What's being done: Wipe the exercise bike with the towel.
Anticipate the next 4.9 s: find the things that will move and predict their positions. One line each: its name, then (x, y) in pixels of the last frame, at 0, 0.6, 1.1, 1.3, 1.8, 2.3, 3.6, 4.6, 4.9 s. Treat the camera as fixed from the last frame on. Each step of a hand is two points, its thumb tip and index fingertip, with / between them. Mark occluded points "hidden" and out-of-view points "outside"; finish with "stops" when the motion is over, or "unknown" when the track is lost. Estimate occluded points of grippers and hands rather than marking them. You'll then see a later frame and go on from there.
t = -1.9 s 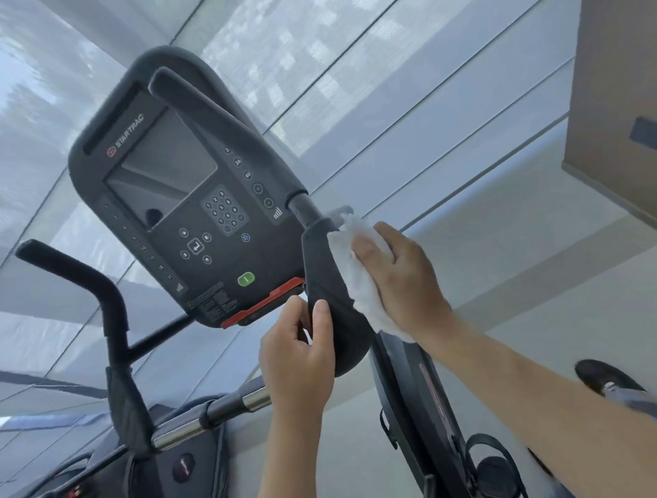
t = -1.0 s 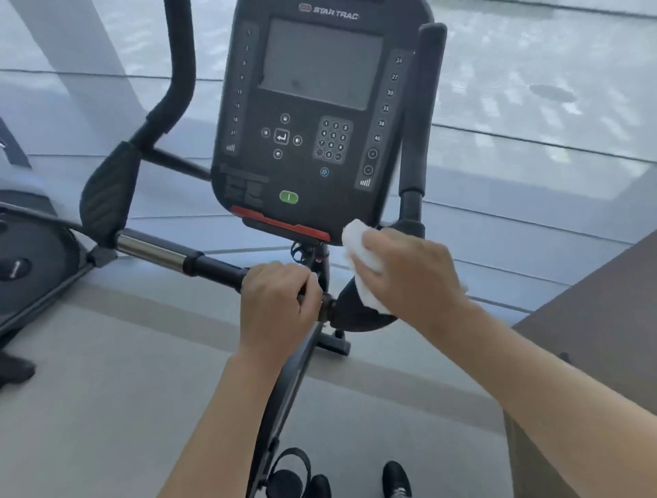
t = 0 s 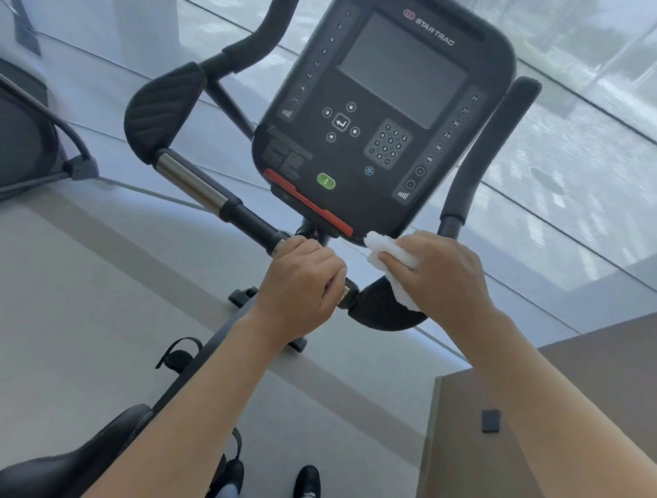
white towel: (395, 265) (440, 260) (410, 288) (445, 253) (487, 216) (454, 233) (423, 223) (459, 240) (471, 274)
left hand: (335, 265)/(330, 280) (339, 265)/(336, 280) (349, 266)/(342, 283) (397, 271)/(391, 275) (444, 255)/(423, 259) (426, 250)/(413, 270) (422, 249)/(405, 268) (434, 247)/(425, 261) (456, 242)/(443, 247)
right hand: (389, 249)/(409, 269) (439, 247)/(460, 264) (407, 287)/(432, 300) (445, 248)/(463, 264) (489, 202)/(491, 208) (454, 229)/(480, 243) (418, 217)/(451, 221) (465, 231)/(474, 254) (472, 257)/(478, 279)

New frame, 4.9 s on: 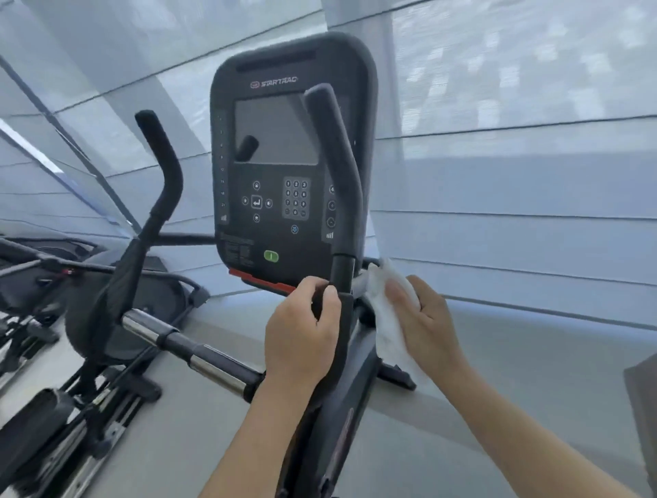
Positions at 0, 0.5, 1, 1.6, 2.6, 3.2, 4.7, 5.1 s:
white towel: (388, 306) (360, 294) (361, 290) (342, 147) (339, 213) (334, 213) (289, 105) (312, 95)
left hand: (328, 289)/(335, 294) (325, 289)/(334, 298) (326, 288)/(335, 295) (332, 266)/(334, 291) (329, 271)/(335, 287) (332, 269)/(335, 285) (340, 256)/(324, 274) (338, 254)/(324, 271)
right hand: (387, 283)/(394, 311) (368, 265)/(362, 297) (361, 264)/(376, 289) (336, 127)/(357, 138) (337, 203)/(351, 208) (333, 210)/(348, 208) (282, 104)/(297, 102) (300, 115)/(292, 113)

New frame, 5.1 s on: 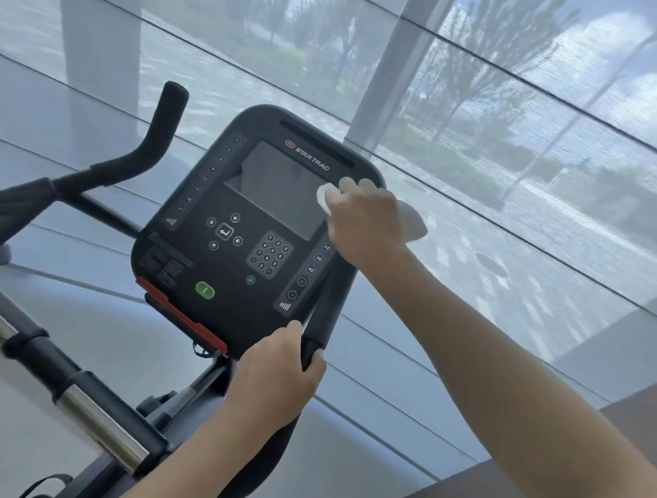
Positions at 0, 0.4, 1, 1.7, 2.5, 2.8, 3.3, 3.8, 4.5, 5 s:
white towel: (364, 211) (342, 220) (343, 246) (342, 272) (354, 237) (334, 262) (347, 238) (339, 293) (307, 318) (301, 329)
left hand: (319, 343)/(300, 353) (316, 344)/(295, 356) (314, 346)/(293, 359) (314, 345)/(293, 357) (316, 346)/(293, 356) (312, 350)/(292, 359) (289, 318)/(280, 329) (262, 333)/(244, 345) (281, 341)/(265, 351) (282, 356)/(258, 379)
right hand: (344, 214)/(342, 210) (346, 224)/(350, 226) (342, 230)/(369, 250) (338, 260)/(370, 274) (353, 226)/(373, 235) (330, 264)/(334, 266) (343, 229)/(355, 229) (324, 291)/(322, 297) (298, 310)/(322, 321) (295, 321)/(324, 333)

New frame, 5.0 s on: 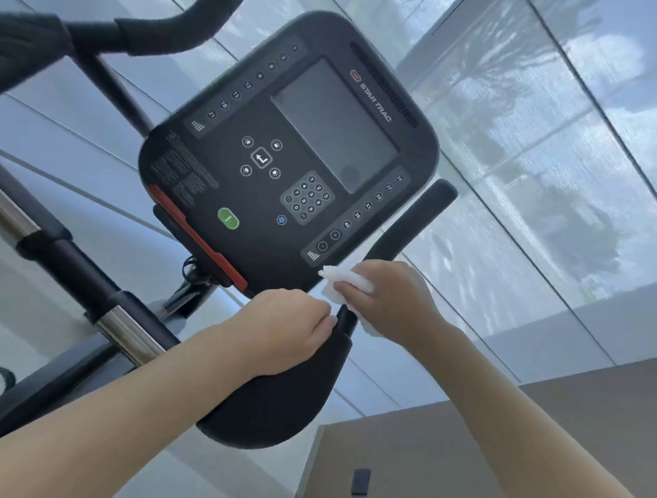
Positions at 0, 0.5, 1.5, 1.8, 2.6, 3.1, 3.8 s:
white towel: (351, 290) (363, 281) (423, 243) (382, 281) (372, 281) (395, 251) (402, 257)
left hand: (330, 312)/(302, 329) (328, 318)/(307, 338) (376, 295)/(388, 273) (372, 294)/(378, 267) (369, 290)/(367, 261) (377, 292)/(380, 268) (372, 291)/(380, 270)
right hand: (345, 280)/(376, 298) (359, 275)/(379, 292) (430, 226)/(428, 250) (388, 267)/(382, 286) (381, 270)/(370, 285) (405, 245)/(393, 259) (407, 248)/(403, 267)

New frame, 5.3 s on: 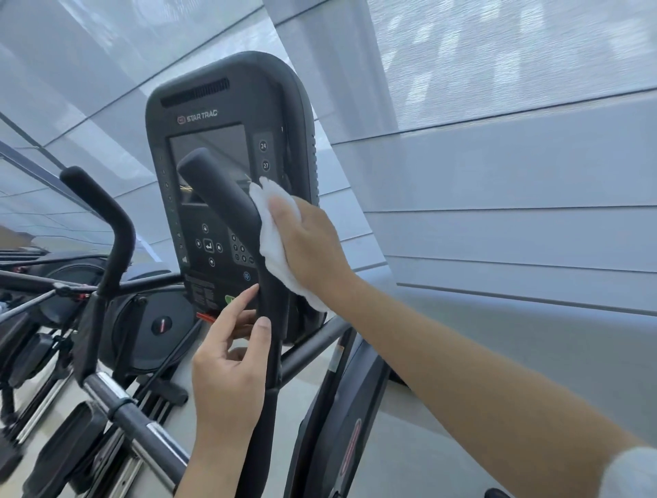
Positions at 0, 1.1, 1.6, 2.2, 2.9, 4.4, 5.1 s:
white towel: (277, 238) (266, 295) (256, 363) (246, 398) (208, 409) outside outside
left hand: (262, 321)/(255, 290) (262, 340)/(261, 303) (265, 412)/(256, 363) (210, 463)/(215, 466) (174, 446)/(173, 475) outside outside
right hand: (273, 197)/(272, 236) (269, 284)/(281, 275) (257, 364)/(274, 362) (247, 390)/(262, 412) (208, 411)/(214, 418) outside outside

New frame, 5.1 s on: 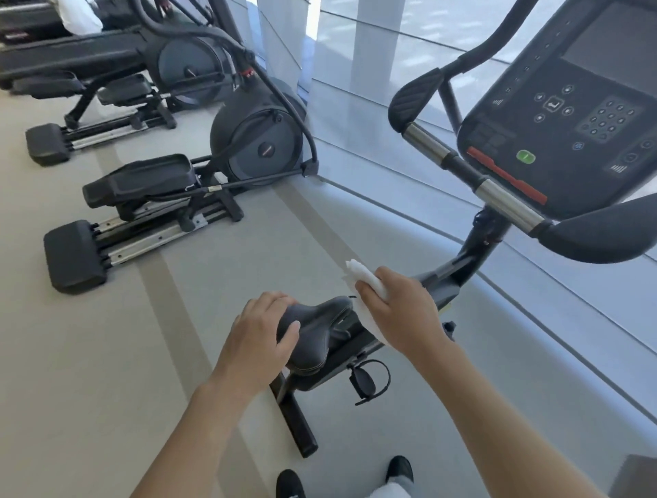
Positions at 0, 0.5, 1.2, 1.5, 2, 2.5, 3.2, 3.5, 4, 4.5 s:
white towel: (368, 293) (334, 294) (284, 304) (278, 310) (269, 305) (328, 291) (333, 293) (292, 300) (318, 296) (278, 299)
left hand: (292, 322)/(293, 303) (269, 334)/(267, 311) (281, 349)/(267, 309) (280, 348)/(271, 309) (281, 346)/(271, 318) (284, 326)/(275, 298) (282, 299)/(287, 298) (274, 298)/(283, 299) (271, 299)/(279, 301) (251, 316)/(254, 311)
right hand: (363, 282)/(380, 299) (335, 289)/(337, 297) (281, 301)/(290, 306) (275, 314)/(280, 309) (269, 309)/(263, 300) (332, 284)/(334, 292) (332, 287)/(346, 289) (284, 292)/(297, 297) (309, 290)/(327, 289) (259, 300)/(268, 302)

